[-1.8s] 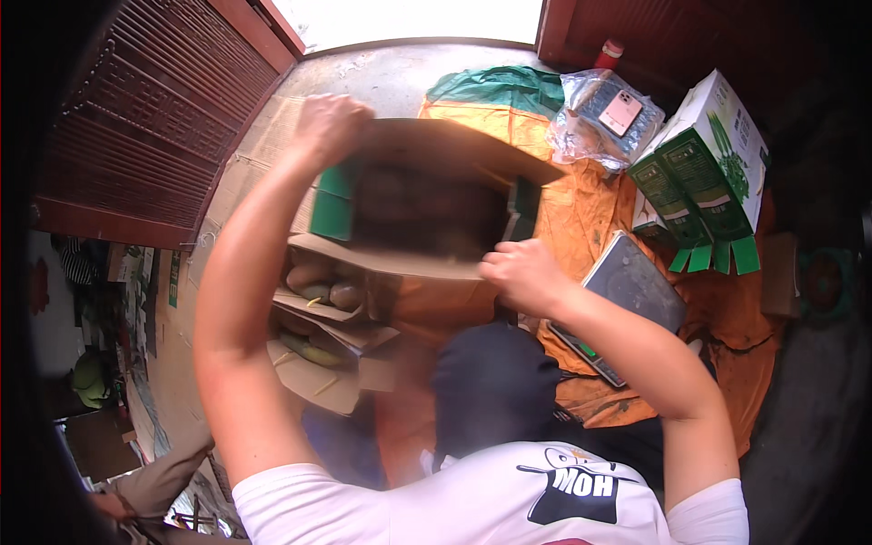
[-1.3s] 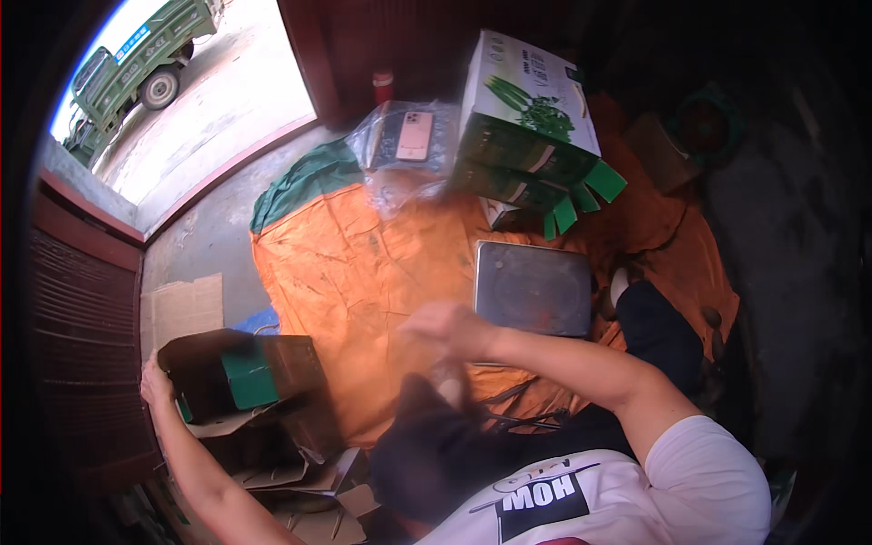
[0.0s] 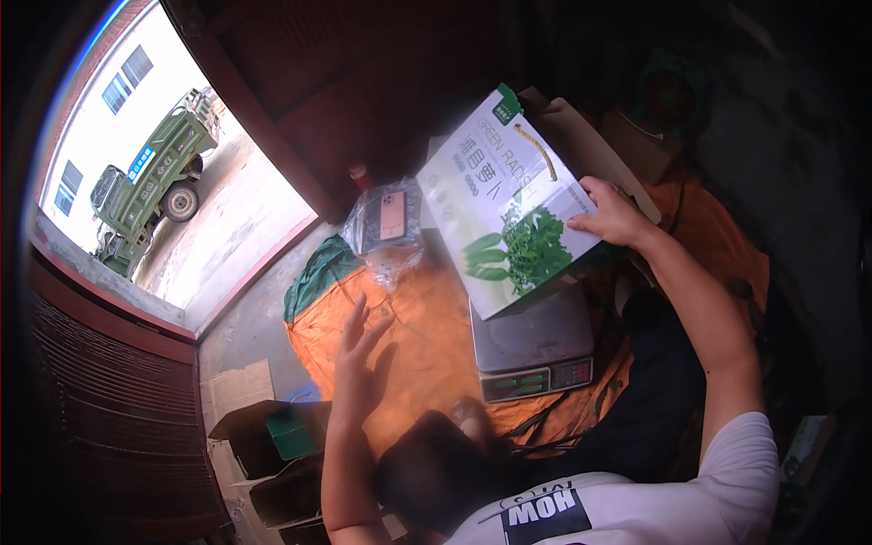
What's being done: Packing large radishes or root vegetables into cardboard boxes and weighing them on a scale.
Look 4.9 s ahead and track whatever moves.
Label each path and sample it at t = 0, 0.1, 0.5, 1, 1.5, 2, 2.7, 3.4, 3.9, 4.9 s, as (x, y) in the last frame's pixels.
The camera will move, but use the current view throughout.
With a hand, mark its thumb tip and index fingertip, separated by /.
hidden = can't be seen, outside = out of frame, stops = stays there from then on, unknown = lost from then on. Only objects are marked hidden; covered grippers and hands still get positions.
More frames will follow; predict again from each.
white and green radish gift box: (525, 202) (544, 224) (539, 259) (545, 302) (545, 309) stops
left hand: (393, 347)/(392, 318) (412, 336)/(413, 301) (493, 313)/(533, 283) (510, 355)/(526, 337) (510, 357)/(523, 340) (506, 353)/(520, 337) (513, 348)/(525, 337) (525, 336)/(531, 312) (516, 327)/(524, 308) (533, 369)/(543, 333)
right hand: (571, 222)/(576, 200) (590, 249)/(594, 226) (626, 310)/(626, 308) (627, 328)/(622, 324) (695, 332)/(695, 327) (705, 395)/(707, 385) (677, 451)/(671, 444) (633, 475)/(635, 468) (651, 445)/(658, 428) (726, 330)/(737, 296)

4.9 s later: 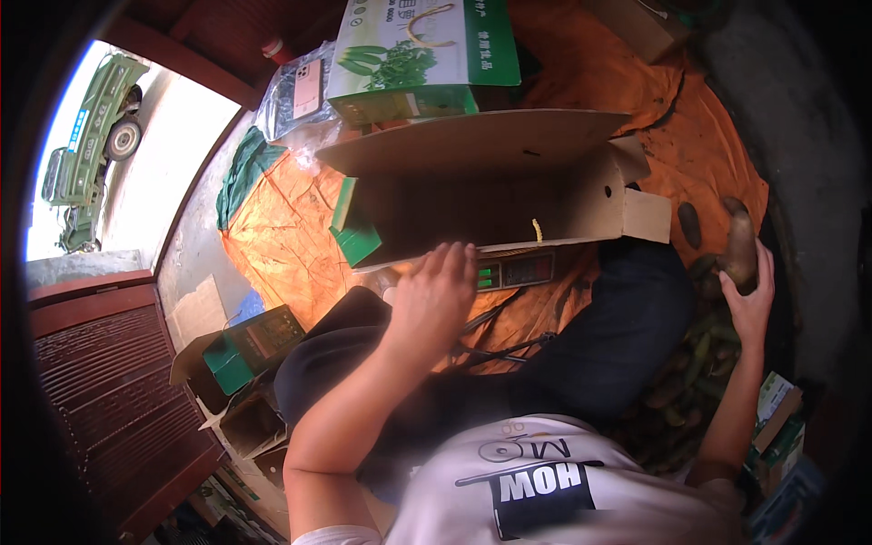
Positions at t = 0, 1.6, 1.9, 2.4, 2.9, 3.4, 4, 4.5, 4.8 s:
thick brown radish: (675, 390) (675, 390) (675, 390) (675, 390) (687, 386) (660, 385) (731, 211) (451, 215) (422, 213)
left hand: (454, 294)/(467, 243) (418, 236)/(427, 210) (390, 215)/(388, 190) (278, 225)/(270, 205) (274, 229)/(270, 216) (244, 219)/(242, 197) (469, 301)/(479, 266) (464, 301)/(471, 258) (467, 296)/(470, 256)
right hand: (725, 274)/(746, 236) (727, 298)/(723, 296) (667, 379)/(672, 370) (595, 411)/(603, 393) (671, 382)/(682, 392) (658, 371)/(670, 388) (716, 252)/(752, 175) (493, 242)/(468, 205) (453, 232)/(430, 197)

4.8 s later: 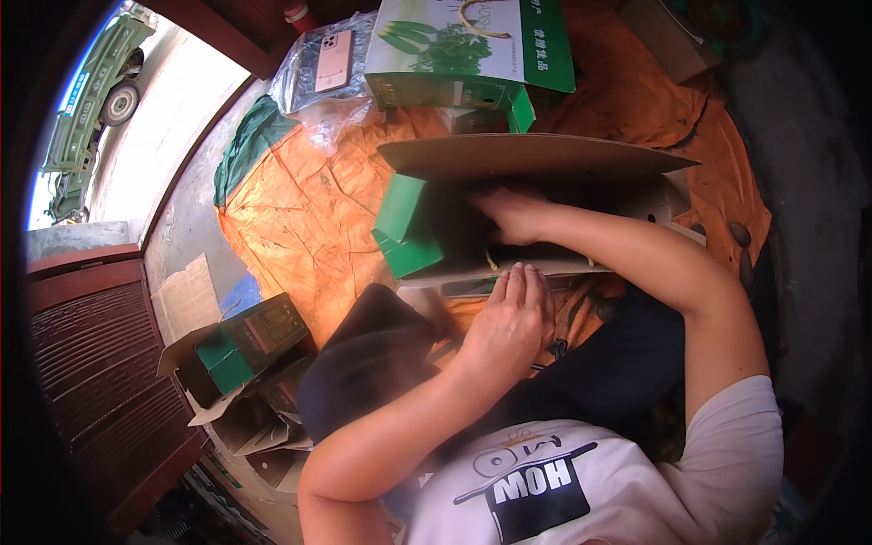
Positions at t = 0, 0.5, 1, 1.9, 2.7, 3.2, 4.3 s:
white and green radish gift box: (525, 215) (540, 203) (540, 203) (540, 203) (540, 203) (526, 217) (579, 231)
thick brown radish: hidden hidden hidden hidden (759, 279) (542, 226) hidden
left hand: (529, 313)/(536, 271) (524, 316)/(549, 272) (528, 271)/(550, 244) (537, 255)/(550, 233) (515, 320)/(530, 274) (515, 312)/(530, 275) outside
right hand: (497, 236)/(475, 195) (779, 255)/(787, 237) (674, 307)/(683, 296) (676, 314)/(694, 307) (735, 305)/(784, 236) (564, 248)/(535, 206) (741, 337)/(751, 326)

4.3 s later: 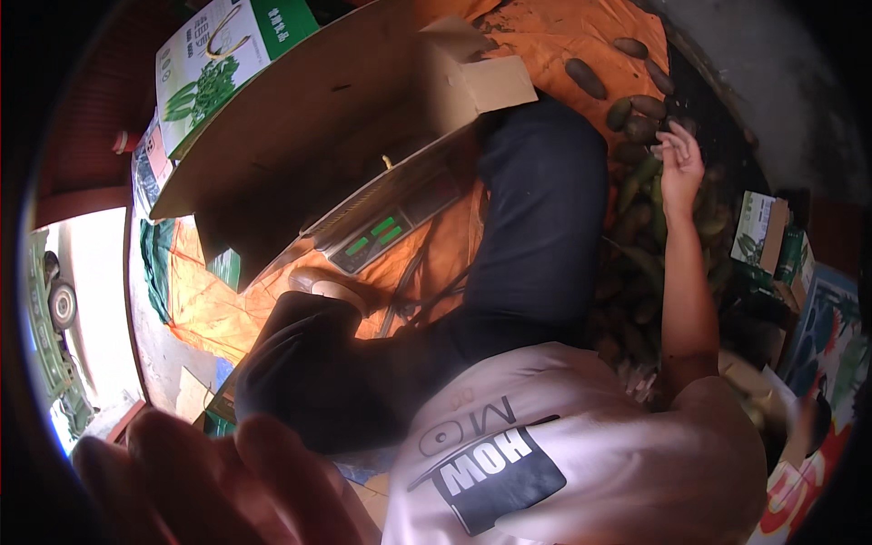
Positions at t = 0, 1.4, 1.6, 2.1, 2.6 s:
left hand: (166, 506)/(173, 505) outside outside outside unknown
right hand: (665, 139)/(670, 121) (587, 221)/(589, 204) (599, 226)/(606, 208) (589, 223)/(588, 206) (670, 168)/(668, 140)

